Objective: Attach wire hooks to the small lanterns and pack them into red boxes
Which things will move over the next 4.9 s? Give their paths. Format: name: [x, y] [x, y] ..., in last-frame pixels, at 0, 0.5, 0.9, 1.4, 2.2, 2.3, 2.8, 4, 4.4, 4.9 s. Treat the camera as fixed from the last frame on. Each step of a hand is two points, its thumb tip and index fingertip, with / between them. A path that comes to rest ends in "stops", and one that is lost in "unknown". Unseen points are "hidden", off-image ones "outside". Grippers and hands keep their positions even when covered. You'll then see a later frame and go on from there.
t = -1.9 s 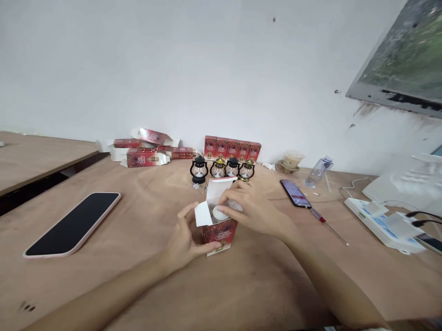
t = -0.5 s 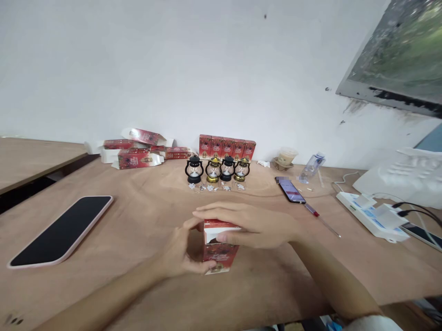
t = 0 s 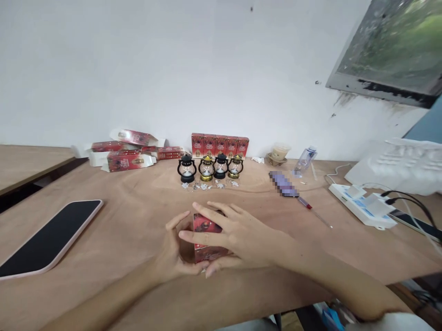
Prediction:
red lantern box: [209, 242] [228, 151] [203, 136] [195, 147] stops
small black lantern: [186, 169] [186, 169] [186, 169] [186, 169] [186, 169] [186, 169] [186, 169] [184, 174] [184, 171] [179, 156]
left hand: [210, 260]/[190, 213] [211, 252]/[212, 216] [215, 261]/[218, 225] [216, 263]/[217, 225] unknown
right hand: [206, 271]/[182, 234] [231, 172]/[230, 120] [203, 139]/[200, 117] [197, 150]/[194, 133] [194, 154]/[191, 137] [194, 154]/[191, 137] [193, 152]/[193, 139] [183, 167]/[176, 158] [183, 166]/[180, 159] [186, 152]/[188, 143]

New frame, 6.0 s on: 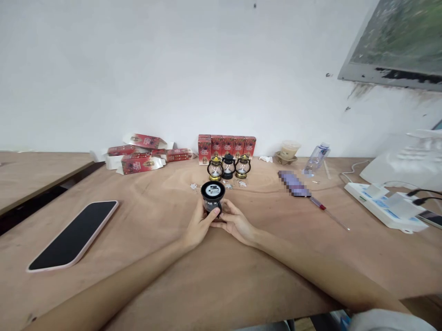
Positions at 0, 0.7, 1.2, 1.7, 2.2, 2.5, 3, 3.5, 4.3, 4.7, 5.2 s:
small black lantern: [213, 197] [237, 199] [232, 202] [234, 204] [236, 201] [235, 201] [237, 201] [234, 201] stops
left hand: [218, 208]/[215, 195] [201, 186]/[202, 185] [201, 187]/[200, 190] [233, 194]/[233, 198] [238, 201]/[236, 205] [235, 193]/[235, 197] [204, 190]/[204, 191] [202, 184]/[200, 187] [232, 196]/[236, 201] [235, 200]/[238, 201] [206, 182]/[205, 186]
right hand: [218, 217]/[218, 203] [220, 210]/[229, 199] [219, 211]/[228, 197] [226, 206]/[233, 198] [226, 205]/[234, 195] [226, 205]/[235, 195] stops

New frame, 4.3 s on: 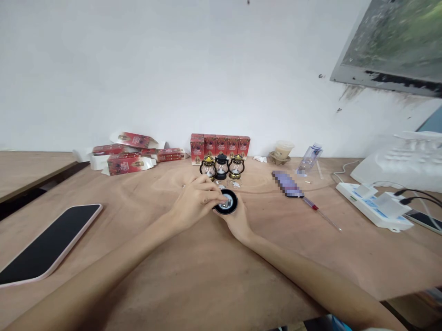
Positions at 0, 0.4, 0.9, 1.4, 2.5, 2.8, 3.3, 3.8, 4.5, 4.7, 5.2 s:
silver button battery: hidden hidden hidden [195, 185] [241, 310] [235, 281] [228, 239] [222, 205] [224, 207] hidden hidden
left hand: [223, 199]/[227, 203] [226, 203]/[230, 204] [198, 183]/[197, 187] [195, 185]/[197, 187] [235, 317]/[251, 289] [240, 316]/[248, 314] [230, 263]/[233, 272] [217, 207]/[222, 209] [221, 213]/[224, 208] [224, 217]/[223, 209] [184, 183]/[187, 180]

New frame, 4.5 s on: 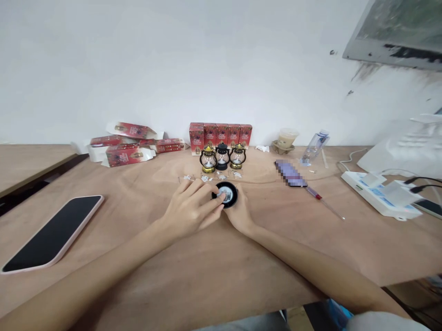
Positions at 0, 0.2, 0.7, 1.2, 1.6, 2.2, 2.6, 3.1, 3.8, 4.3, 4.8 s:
small black lantern: [225, 195] [225, 196] [229, 189] [227, 190] [224, 192] [220, 196] [220, 198] [220, 199] stops
small white battery cover: hidden hidden [187, 179] [185, 181] [185, 180] [217, 193] [218, 196] [219, 198] stops
left hand: [220, 203]/[223, 198] [223, 207]/[223, 199] [183, 173]/[186, 170] [186, 183]/[187, 184] [186, 176]/[186, 176] [218, 191]/[217, 188] [219, 194]/[219, 192] [218, 196]/[221, 196] [222, 199]/[223, 195] stops
right hand: [219, 198]/[227, 193] [220, 198]/[227, 194] [214, 199]/[224, 186] [212, 201]/[222, 188] [211, 203]/[222, 187] [209, 206]/[219, 190] [211, 207]/[221, 196] [212, 204]/[224, 198] stops

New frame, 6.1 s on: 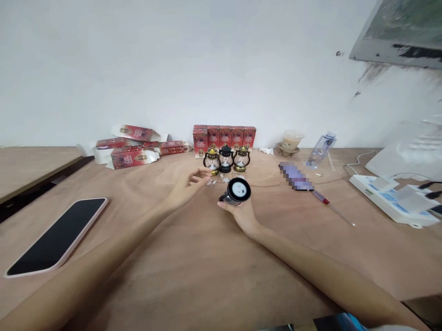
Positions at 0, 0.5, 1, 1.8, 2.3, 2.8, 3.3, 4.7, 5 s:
small black lantern: [237, 192] [236, 193] [236, 193] [227, 202] [225, 203] [226, 206] [228, 198] stops
right hand: [217, 203]/[227, 191] [217, 203]/[227, 191] [217, 203]/[227, 188] [215, 209]/[224, 194] [217, 205]/[224, 195] [219, 208]/[228, 202] [222, 206]/[230, 203] [216, 208]/[226, 188] [219, 208]/[225, 191]

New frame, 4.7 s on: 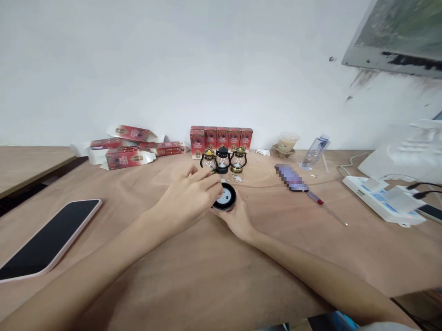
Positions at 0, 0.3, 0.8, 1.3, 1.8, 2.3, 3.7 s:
small black lantern: [224, 198] [225, 198] [224, 200] [224, 194] [224, 188] [212, 194] [216, 220]
thin wire hook: hidden hidden hidden hidden hidden [191, 180] [198, 191]
left hand: [218, 190]/[213, 195] [218, 192]/[213, 197] [217, 195]/[212, 202] [203, 168]/[203, 169] [192, 187]/[192, 189] [187, 188]/[191, 185] [207, 181]/[198, 187]
right hand: [213, 209]/[222, 189] [216, 209]/[222, 192] [216, 210]/[223, 199] [212, 206]/[223, 188] [214, 203]/[222, 187] [213, 209]/[222, 199] [217, 206]/[208, 204]

